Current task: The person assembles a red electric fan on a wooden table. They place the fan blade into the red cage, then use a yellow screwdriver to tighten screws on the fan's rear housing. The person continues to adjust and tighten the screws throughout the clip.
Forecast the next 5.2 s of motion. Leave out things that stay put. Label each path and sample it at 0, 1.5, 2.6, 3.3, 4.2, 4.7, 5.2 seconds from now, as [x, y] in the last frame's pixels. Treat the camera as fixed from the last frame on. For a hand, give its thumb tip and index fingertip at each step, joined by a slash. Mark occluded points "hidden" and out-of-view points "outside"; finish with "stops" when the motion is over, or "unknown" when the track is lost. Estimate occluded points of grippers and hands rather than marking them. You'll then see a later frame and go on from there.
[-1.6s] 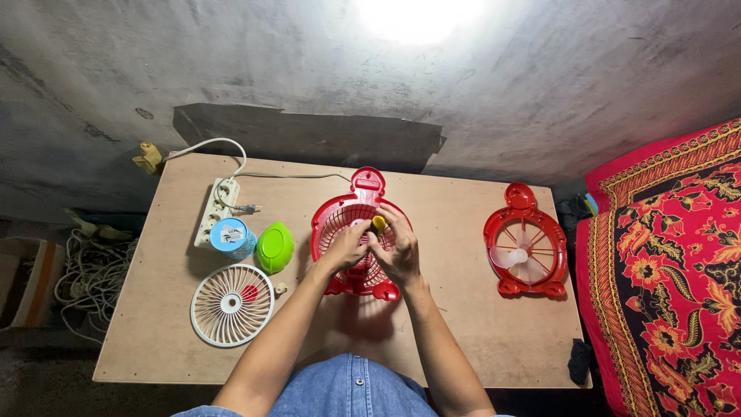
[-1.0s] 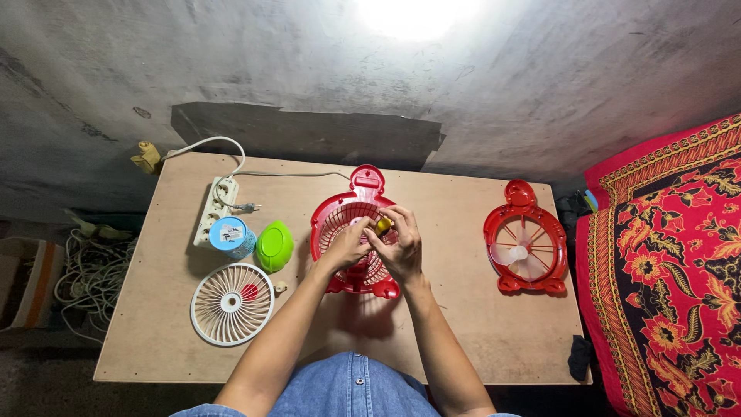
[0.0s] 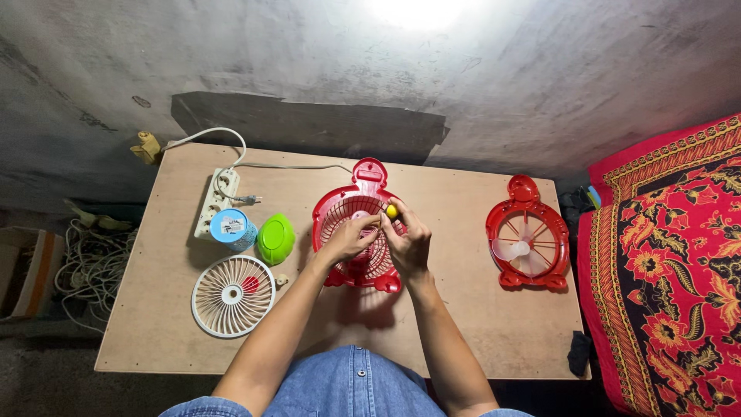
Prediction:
yellow-handled screwdriver: [391, 212] [353, 219] [356, 218] stops
left hand: [376, 232]/[382, 216] [351, 230]/[353, 214] [361, 234]/[363, 217] [352, 229]/[359, 218] [361, 234]/[359, 209] stops
right hand: [385, 215]/[393, 199] [352, 229]/[349, 202] [356, 228]/[352, 199] [345, 227]/[358, 203] [354, 225]/[352, 200] stops

